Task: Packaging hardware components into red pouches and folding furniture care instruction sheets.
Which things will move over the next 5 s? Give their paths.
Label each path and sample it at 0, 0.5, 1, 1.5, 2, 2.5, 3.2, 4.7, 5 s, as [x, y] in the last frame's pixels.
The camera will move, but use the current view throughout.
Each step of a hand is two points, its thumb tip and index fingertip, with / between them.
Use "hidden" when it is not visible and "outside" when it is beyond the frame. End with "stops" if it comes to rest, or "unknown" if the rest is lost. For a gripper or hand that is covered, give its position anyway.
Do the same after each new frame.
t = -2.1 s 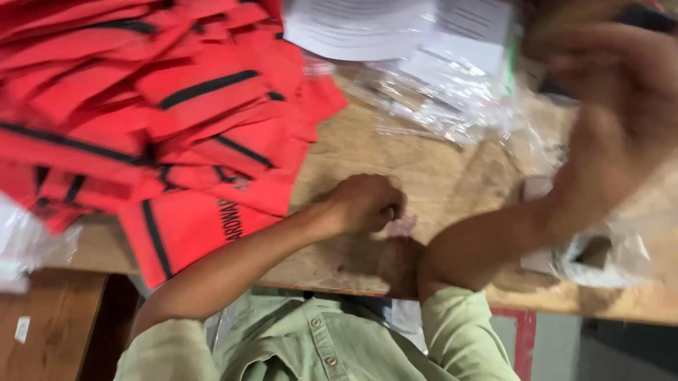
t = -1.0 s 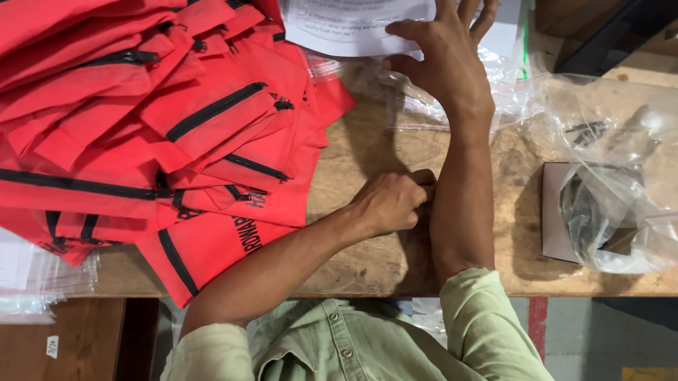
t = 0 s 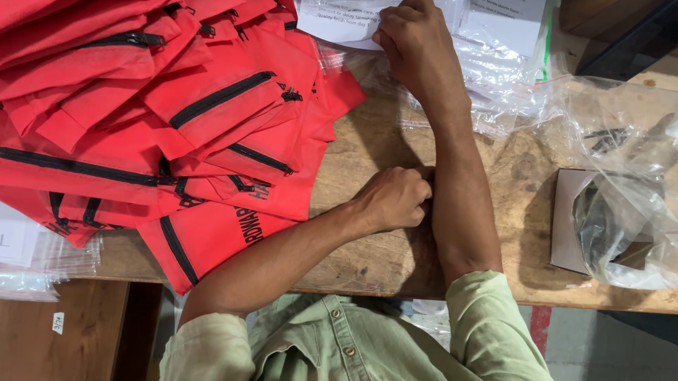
white printed care instruction sheet: [347, 17] [346, 18] [345, 21] [344, 19] [346, 19] [358, 18] [357, 28] [351, 20] outside
left hand: [416, 207]/[415, 201] [414, 205]/[413, 201] [413, 207]/[411, 202] [416, 206]/[417, 199] [414, 206]/[412, 202] [361, 75]/[370, 69] [360, 71]/[372, 66] [356, 64]/[373, 63] [356, 63]/[373, 65]
right hand: [375, 38]/[381, 34] [379, 48]/[378, 34] [382, 42]/[379, 37] [373, 52]/[377, 30] [388, 28]/[385, 27] [375, 61]/[371, 51] [374, 63]/[368, 52] [380, 45]/[377, 37] [383, 24]/[398, 20]

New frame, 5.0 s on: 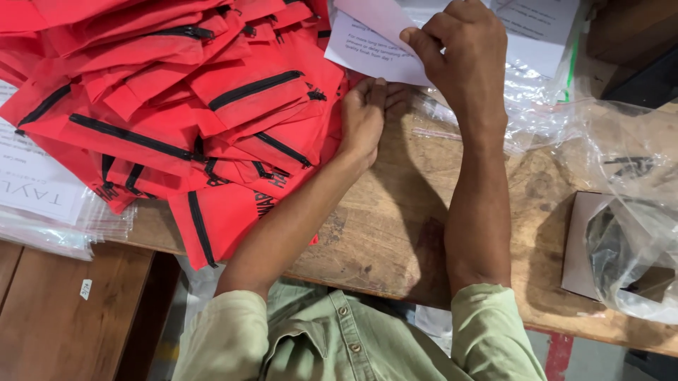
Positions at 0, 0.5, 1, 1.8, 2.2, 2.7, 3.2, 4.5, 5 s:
white printed care instruction sheet: [383, 15] [472, 23] [550, 37] [405, 181] [445, 160] [460, 182] [411, 181] [405, 178] [405, 178]
left hand: [382, 78]/[398, 80] [390, 51]/[398, 60] [359, 80]/[345, 59] [347, 165]/[324, 105] [364, 168]/[326, 111] [389, 167]/[385, 148] [375, 155]/[393, 159] [377, 161]/[395, 157] [378, 161]/[394, 161]
right hand: [409, 42]/[423, 40] outside/[602, 8] [633, 68]/[630, 71] [483, 210]/[518, 190] [519, 247]/[539, 215] [535, 246]/[518, 200] [413, 226]/[424, 205] [381, 247]/[385, 203] [379, 250]/[383, 205]

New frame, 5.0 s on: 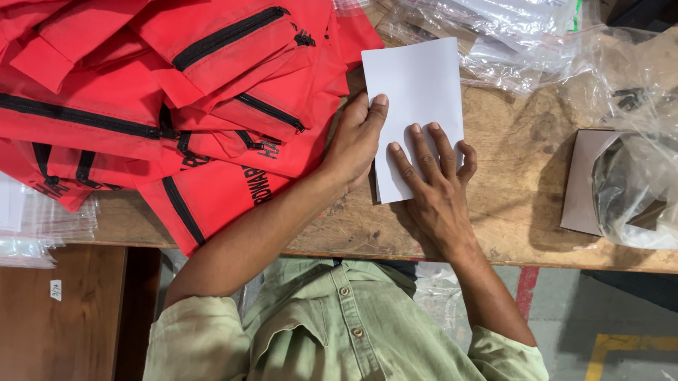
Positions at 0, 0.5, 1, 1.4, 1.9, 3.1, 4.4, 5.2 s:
white printed care instruction sheet: [415, 114] [413, 116] [410, 152] [410, 155] [414, 152] [426, 117] [423, 124] [424, 119]
left hand: [382, 97]/[399, 95] [381, 100]/[396, 101] [384, 139]/[398, 71] [378, 138]/[402, 106] [379, 133]/[404, 103] [412, 169]/[389, 86] [407, 156]/[415, 103] [411, 160]/[462, 144]
right hand: [390, 199]/[391, 149] [392, 203]/[392, 152] [419, 144]/[436, 100] [426, 135]/[447, 101] [432, 253]/[440, 227] [443, 168]/[439, 127] [424, 174]/[422, 143] [450, 179]/[467, 154]

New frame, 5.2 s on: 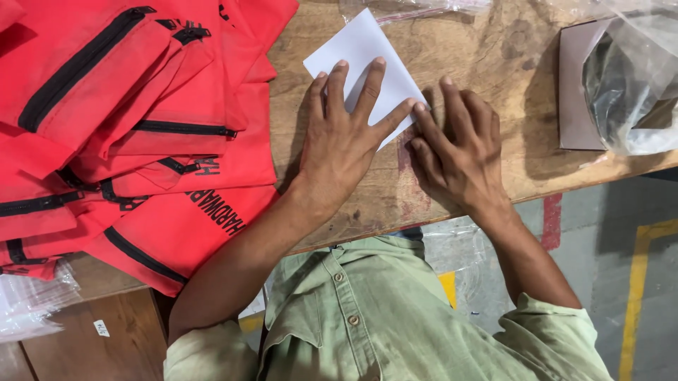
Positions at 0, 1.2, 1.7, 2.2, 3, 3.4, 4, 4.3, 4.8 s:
white printed care instruction sheet: [366, 76] [348, 79] [352, 41] [374, 158] [406, 120] [399, 125] [391, 131] [390, 133] [426, 211]
left hand: [365, 127]/[415, 96] [378, 126]/[381, 85] [386, 83]/[375, 33] [370, 105]/[399, 87] [361, 105]/[370, 98] [356, 107]/[366, 102] [352, 110]/[365, 107] [350, 113]/[362, 111] [379, 168]/[397, 163]
right hand: [411, 140]/[424, 107] [366, 69]/[352, 34] unknown

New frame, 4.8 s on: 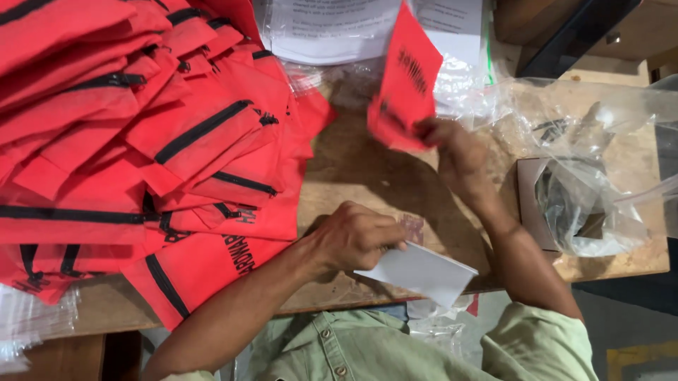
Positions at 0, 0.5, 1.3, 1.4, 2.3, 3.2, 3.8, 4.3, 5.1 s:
white printed care instruction sheet: [421, 272] [395, 205] [431, 201] [434, 197] [415, 183] [419, 174] [418, 182] [405, 186] [419, 205]
red HARDWARE zipper pouch: [406, 83] [364, 127] [360, 135] [359, 134] [354, 133] [350, 138] [352, 138] [344, 138] [376, 165]
left hand: [384, 237]/[398, 233] [376, 197]/[379, 180] [374, 180]/[368, 174] [373, 182]/[368, 176] [371, 179]/[364, 176] [377, 187]/[373, 173] [376, 191]/[366, 194] [374, 183]/[370, 177] [399, 213]/[394, 206]
right hand: [445, 127]/[437, 131] [452, 170]/[445, 148] [451, 194]/[438, 184] [454, 190]/[441, 181] [439, 181]/[428, 175] [425, 175]/[422, 164] [419, 183]/[420, 166] [410, 194]/[401, 178] [409, 224]/[445, 176]

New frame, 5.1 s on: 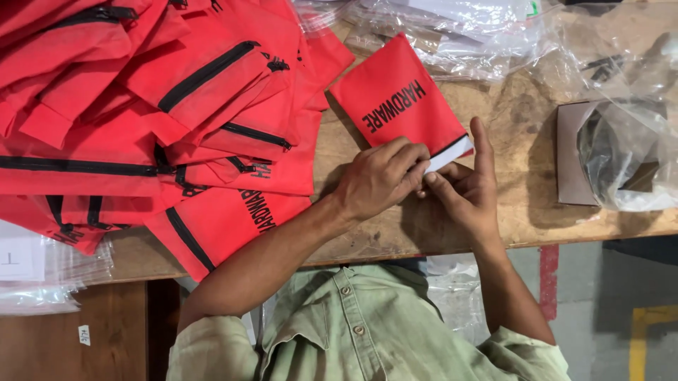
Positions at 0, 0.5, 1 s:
red HARDWARE zipper pouch: [400, 109] [386, 114] [388, 123]
left hand: [424, 163]/[418, 155] [416, 157]/[414, 145] [423, 171]/[423, 121]
right hand: [435, 176]/[479, 123] [421, 158]/[443, 155] [430, 156]/[443, 159]

